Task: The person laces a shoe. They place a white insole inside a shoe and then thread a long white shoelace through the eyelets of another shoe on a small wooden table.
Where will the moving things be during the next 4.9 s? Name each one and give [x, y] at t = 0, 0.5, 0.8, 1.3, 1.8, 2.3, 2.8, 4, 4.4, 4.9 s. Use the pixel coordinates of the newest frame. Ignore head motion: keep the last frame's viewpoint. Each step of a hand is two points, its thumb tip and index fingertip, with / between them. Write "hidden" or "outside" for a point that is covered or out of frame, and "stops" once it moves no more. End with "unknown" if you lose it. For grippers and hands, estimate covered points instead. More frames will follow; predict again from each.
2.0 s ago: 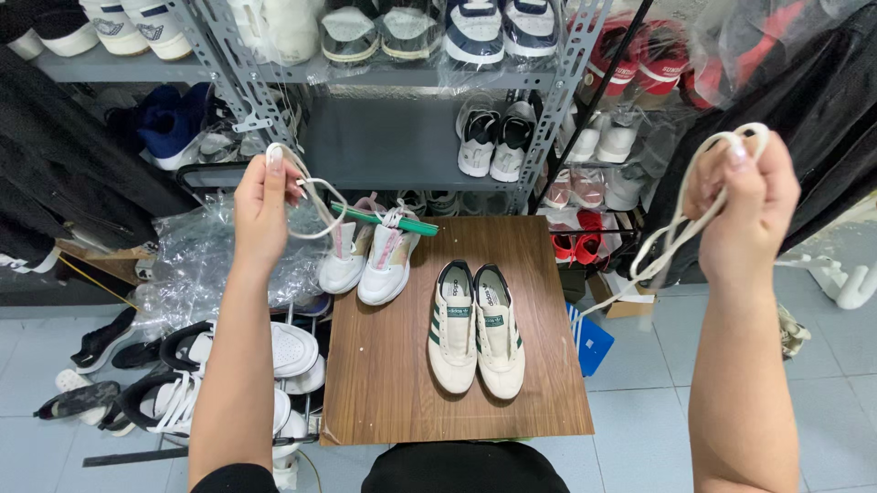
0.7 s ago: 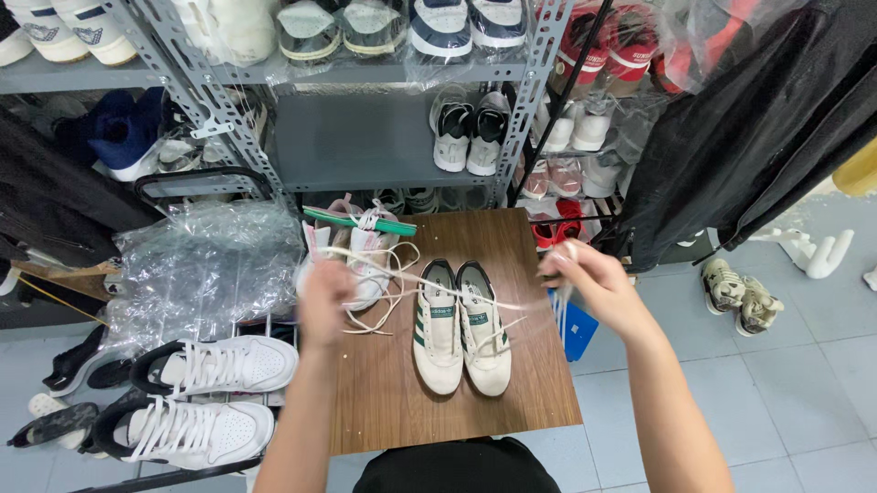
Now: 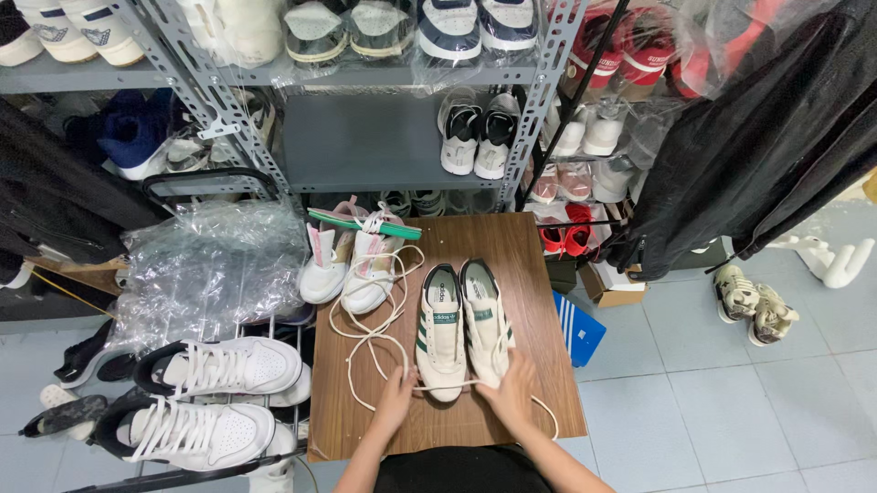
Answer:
cream sneaker with green stripes: [485, 325] [493, 279] stops
long white shoelace: [418, 388] [457, 373] [381, 382] [361, 354] [350, 372] [351, 373] [358, 384] stops
left hand: [414, 372]/[416, 375] [391, 360]/[394, 354] [454, 363]/[454, 342] [291, 349]/[299, 367] [464, 385]/[456, 369] [399, 384]/[394, 408] [445, 369]/[448, 353] stops
right hand: [477, 385]/[512, 350] [529, 295]/[529, 306] [476, 306]/[489, 306] [508, 344]/[510, 351] [487, 350]/[486, 359] [486, 376]/[483, 372] [469, 368]/[470, 366] [469, 363]/[454, 348] [461, 368]/[455, 351] [462, 368]/[462, 355]

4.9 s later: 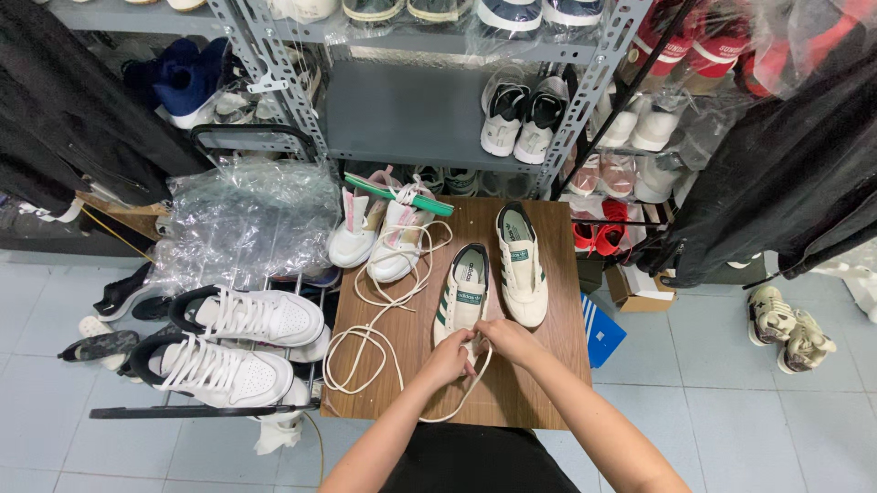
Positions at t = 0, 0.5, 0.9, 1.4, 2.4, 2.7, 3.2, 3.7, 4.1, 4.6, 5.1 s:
cream sneaker with green stripes: [463, 304] [465, 303] [466, 303] [465, 304] [466, 304] [476, 320] [476, 313] stops
left hand: [462, 350]/[473, 336] [472, 349]/[474, 338] [472, 351]/[476, 340] [471, 345]/[476, 338] [462, 332]/[462, 329] [469, 313]/[465, 309] [487, 343]/[481, 339] [483, 346]/[479, 338] [483, 338]/[478, 334] [482, 339]/[478, 333] [477, 334]/[479, 332]
right hand: [480, 350]/[481, 338] [476, 353]/[477, 334] [481, 350]/[477, 336] [485, 345]/[481, 327] [472, 354]/[478, 329] [491, 357]/[490, 328] [495, 354]/[500, 338] [495, 360]/[499, 340] [497, 358]/[499, 340] [497, 362]/[492, 337] [501, 347]/[494, 333]

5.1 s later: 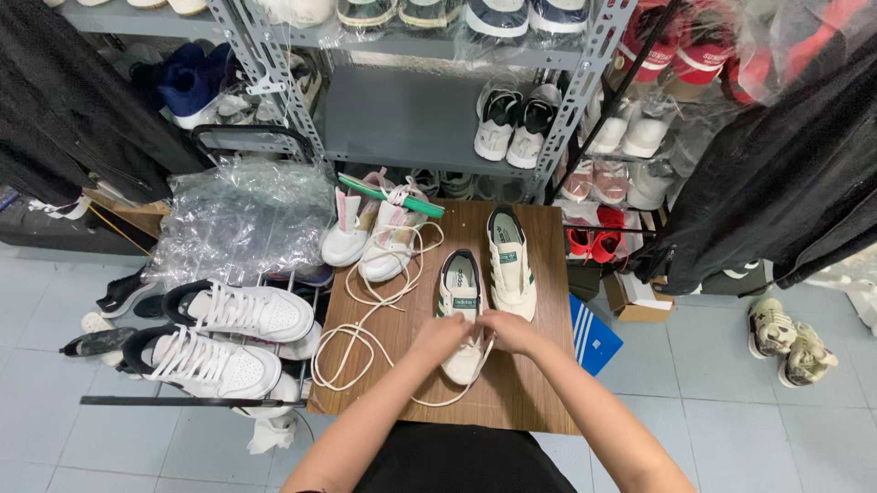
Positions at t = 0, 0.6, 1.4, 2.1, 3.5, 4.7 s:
long white shoelace: [362, 346] [365, 349] [366, 349] [392, 379] [420, 325] [423, 395]
left hand: [462, 333]/[464, 332] [472, 343]/[471, 340] [471, 362]/[458, 333] [477, 371]/[468, 346] [369, 318]/[361, 313] [384, 306]/[383, 316]
right hand: [485, 347]/[479, 333] [484, 357]/[486, 336] [473, 339]/[479, 338] [574, 206]/[571, 209] [473, 348]/[473, 328] [487, 368]/[503, 355]

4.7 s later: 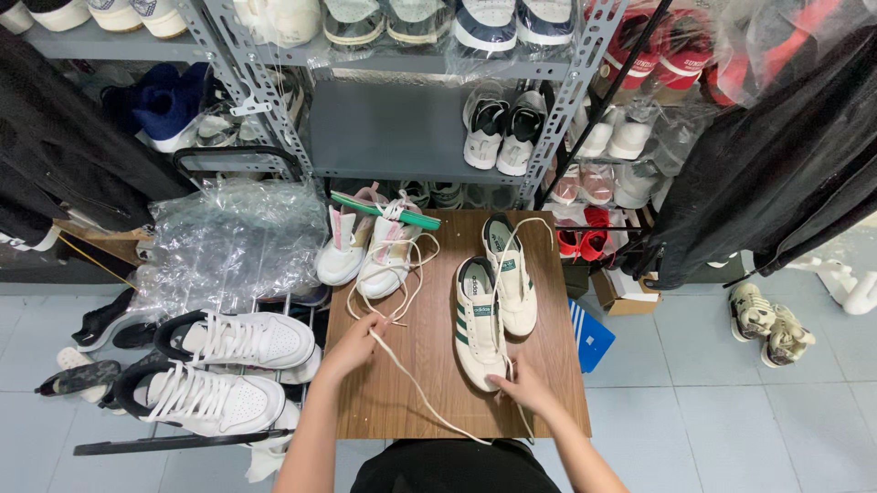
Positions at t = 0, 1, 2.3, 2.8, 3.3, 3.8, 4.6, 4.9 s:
long white shoelace: [432, 411] [438, 393] [456, 413] [470, 412] [472, 411] [479, 411] [474, 414] [472, 414]
left hand: [386, 323]/[384, 333] [321, 301]/[332, 292] [461, 362]/[457, 370] [473, 364]/[470, 370] [465, 356]/[468, 364] [469, 356]/[473, 368] [474, 355]/[465, 356] [475, 345]/[464, 350]
right hand: [493, 376]/[507, 362] [510, 387]/[523, 380] [483, 382]/[504, 373] [489, 350]/[482, 344] stops

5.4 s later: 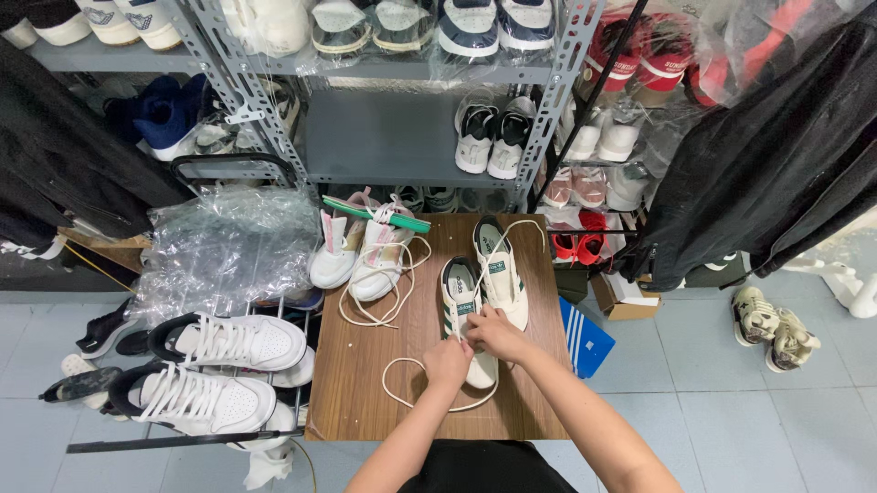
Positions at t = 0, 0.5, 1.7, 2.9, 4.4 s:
long white shoelace: [466, 407] [464, 412] [456, 338] [465, 348] [481, 364]
left hand: [464, 341]/[455, 348] [465, 345]/[455, 349] [431, 271]/[448, 287] [450, 292]/[470, 290] [483, 335]/[492, 343]
right hand: [477, 348]/[477, 346] [474, 351]/[470, 347] [479, 268]/[499, 256] [490, 354]/[487, 369] [493, 313]/[484, 307]

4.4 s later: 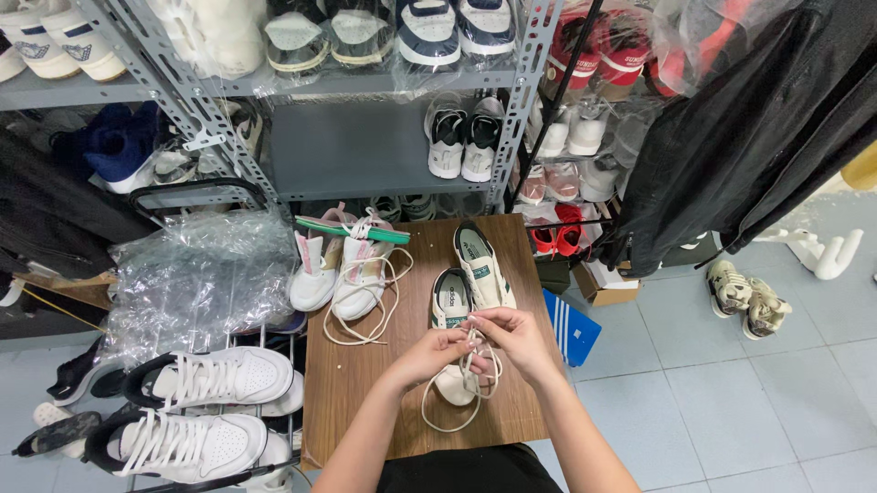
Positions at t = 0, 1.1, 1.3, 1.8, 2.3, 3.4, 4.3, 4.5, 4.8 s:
cream sneaker with green stripes: [452, 329] [450, 336] [450, 332] [461, 365] [474, 383] [442, 371] [430, 343] stops
long white shoelace: [473, 373] [470, 362] [468, 358] [411, 329] [315, 249] [434, 271] [446, 281] stops
left hand: [471, 344]/[482, 351] [438, 284]/[445, 280] [430, 282]/[437, 278] [308, 245]/[317, 238] [166, 119]/[182, 126] [443, 415]/[421, 369] [438, 401]/[418, 361] [435, 398]/[429, 373] [430, 391]/[428, 375]
right hand: [479, 321]/[470, 316] [459, 400]/[465, 396] [455, 384]/[469, 389] [511, 400]/[508, 381] [520, 421]/[520, 404] [458, 413]/[467, 388] [443, 380]/[443, 374] stops

